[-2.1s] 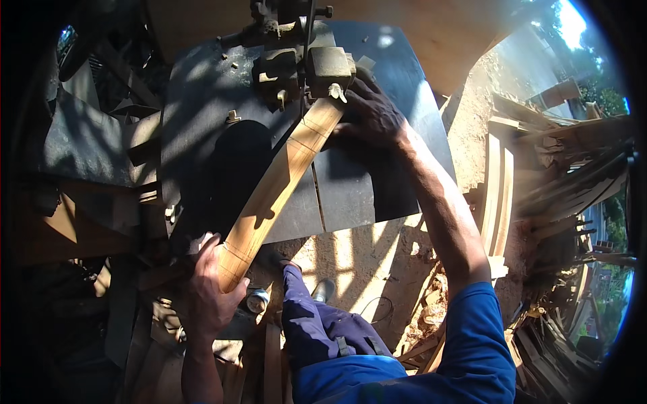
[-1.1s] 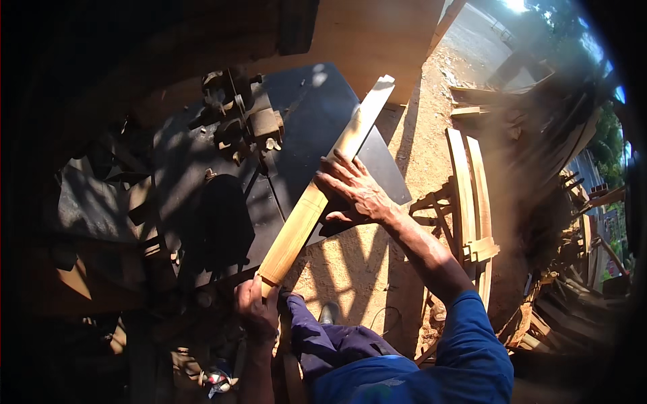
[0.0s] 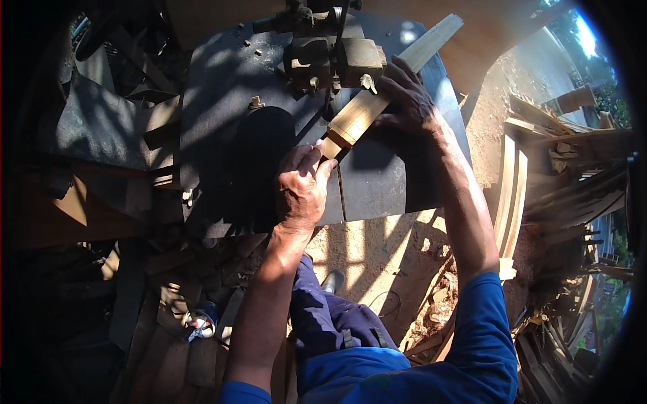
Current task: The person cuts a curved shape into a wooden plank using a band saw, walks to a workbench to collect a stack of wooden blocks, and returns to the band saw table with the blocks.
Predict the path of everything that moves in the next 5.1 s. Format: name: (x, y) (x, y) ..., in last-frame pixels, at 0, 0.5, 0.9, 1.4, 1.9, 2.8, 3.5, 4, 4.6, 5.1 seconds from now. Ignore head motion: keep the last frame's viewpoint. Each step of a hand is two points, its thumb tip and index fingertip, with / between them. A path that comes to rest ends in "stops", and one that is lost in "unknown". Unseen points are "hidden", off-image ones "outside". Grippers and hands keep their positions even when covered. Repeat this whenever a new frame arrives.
left hand: (331, 164)/(325, 143) (331, 153)/(322, 137) (329, 148)/(319, 131) (331, 147)/(318, 132) (332, 146)/(318, 133) (330, 144)/(316, 131) (330, 144)/(317, 130) (329, 142)/(317, 130) stops
right hand: (373, 120)/(371, 77) (371, 112)/(368, 70) (369, 107)/(367, 66) (370, 103)/(373, 67) (366, 105)/(372, 64) (367, 110)/(370, 69) (368, 107)/(374, 66) (365, 106)/(370, 60) (366, 106)/(370, 64) (364, 106)/(369, 66)

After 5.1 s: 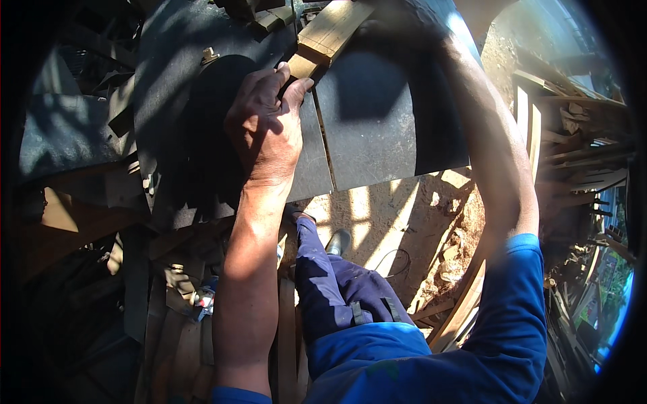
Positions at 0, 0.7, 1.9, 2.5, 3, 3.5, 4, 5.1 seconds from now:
curved wooden plank with pencil marks: (358, 12) (363, 10) (443, 212) (439, 215) (423, 235) (433, 199) (350, 227) (335, 177)
left hand: (305, 82)/(287, 71) (306, 83)/(288, 71) (357, 298)/(353, 294) (370, 318)/(369, 314) (371, 301)/(370, 298) (392, 334)/(380, 300) (227, 280)/(231, 242) (224, 125)/(213, 96)
right hand: (352, 37)/outside (360, 35)/outside (423, 335)/(452, 295) (410, 309)/(438, 274) (413, 342)/(440, 305) (384, 286)/(419, 248) (463, 192)/(472, 159) (406, 273)/(427, 231)

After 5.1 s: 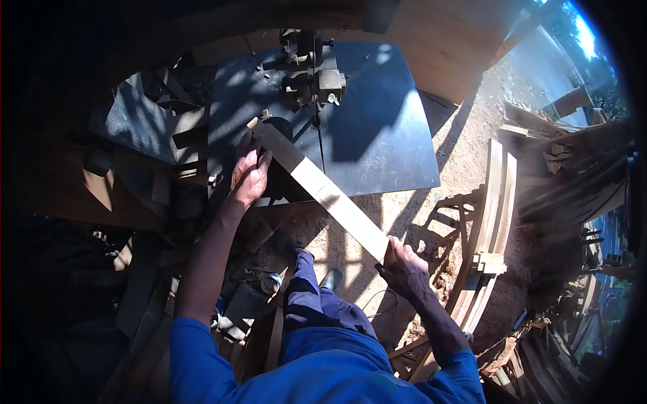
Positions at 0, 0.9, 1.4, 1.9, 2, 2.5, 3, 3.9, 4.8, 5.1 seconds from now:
curved wooden plank with pencil marks: (329, 195) (339, 157) (338, 152) (344, 152) stops
left hand: (268, 156)/(263, 138) (280, 103)/(263, 88) (279, 100)/(262, 84) (280, 97)/(262, 81) (281, 97)/(262, 81) (282, 96)/(263, 82) (282, 96)/(264, 80) (283, 97)/(264, 80) (282, 96)/(262, 80) (280, 97)/(259, 82)
right hand: (376, 269)/(390, 239) (384, 218)/(396, 187) (391, 213)/(398, 180) unknown

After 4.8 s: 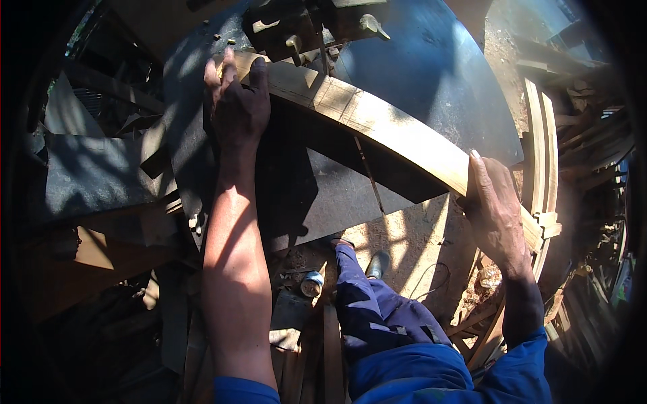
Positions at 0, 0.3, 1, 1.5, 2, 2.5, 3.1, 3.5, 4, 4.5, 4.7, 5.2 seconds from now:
curved wooden plank with pencil marks: (384, 123) (384, 123) (384, 119) (385, 118) (384, 118) (384, 116) (382, 119) (384, 118) (387, 117) (389, 114) stops
left hand: (263, 62)/(226, 50) (259, 64)/(222, 54) (258, 63)/(221, 55) (255, 64)/(217, 57) (255, 64)/(217, 57) (256, 69)/(220, 63) (257, 74)/(220, 67) (255, 74)/(219, 69) (252, 74)/(219, 69) (252, 73)/(217, 71) stops
right hand: (469, 199)/(475, 149) (467, 200)/(476, 150) (472, 190)/(476, 144) (479, 187)/(478, 143) (479, 187)/(478, 140) (481, 182)/(479, 137) (488, 189)/(478, 139) (480, 183)/(479, 136) (484, 179)/(479, 133) (481, 175)/(479, 129) (482, 171)/(480, 128) (482, 170)/(480, 124)

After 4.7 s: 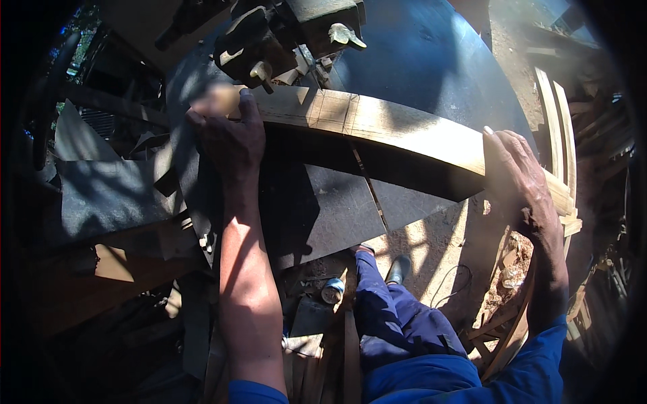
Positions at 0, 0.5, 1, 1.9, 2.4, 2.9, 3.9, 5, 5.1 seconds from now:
curved wooden plank with pencil marks: (390, 123) (391, 120) (391, 119) (392, 116) (391, 116) (392, 115) (395, 142) (329, 145) (330, 144)
left hand: (246, 91)/(214, 93) (248, 93)/(217, 96) (247, 92)/(216, 95) (249, 91)/(216, 95) (248, 89)/(215, 94) (249, 89)/(214, 93) (248, 110)/(217, 108) (240, 112)/(202, 114) (241, 111)/(202, 114)
right hand: (495, 176)/(490, 130) (494, 174)/(489, 125) (495, 173)/(489, 124) (497, 169)/(488, 122) (497, 168)/(488, 120) (496, 166)/(488, 117) (498, 195)/(492, 147) (423, 199)/(435, 151) (421, 198)/(434, 150)

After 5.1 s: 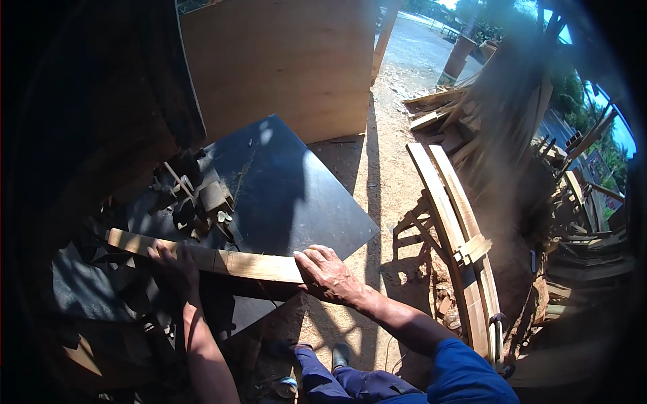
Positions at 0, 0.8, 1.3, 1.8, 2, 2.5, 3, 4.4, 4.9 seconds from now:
curved wooden plank with pencil marks: (238, 264) (227, 255) (226, 253) (231, 247) (231, 246) (231, 245) (234, 244) (239, 241) (234, 243)
left hand: (181, 244)/(155, 243) (183, 236)/(170, 226) (190, 233)/(178, 227) (202, 233)/(185, 220) (202, 231)/(184, 218) (202, 230)/(185, 215) (201, 229)/(181, 217) stops
right hand: (302, 286)/(297, 254) (307, 279)/(293, 248) (320, 276)/(301, 247) (324, 274)/(311, 246) stops

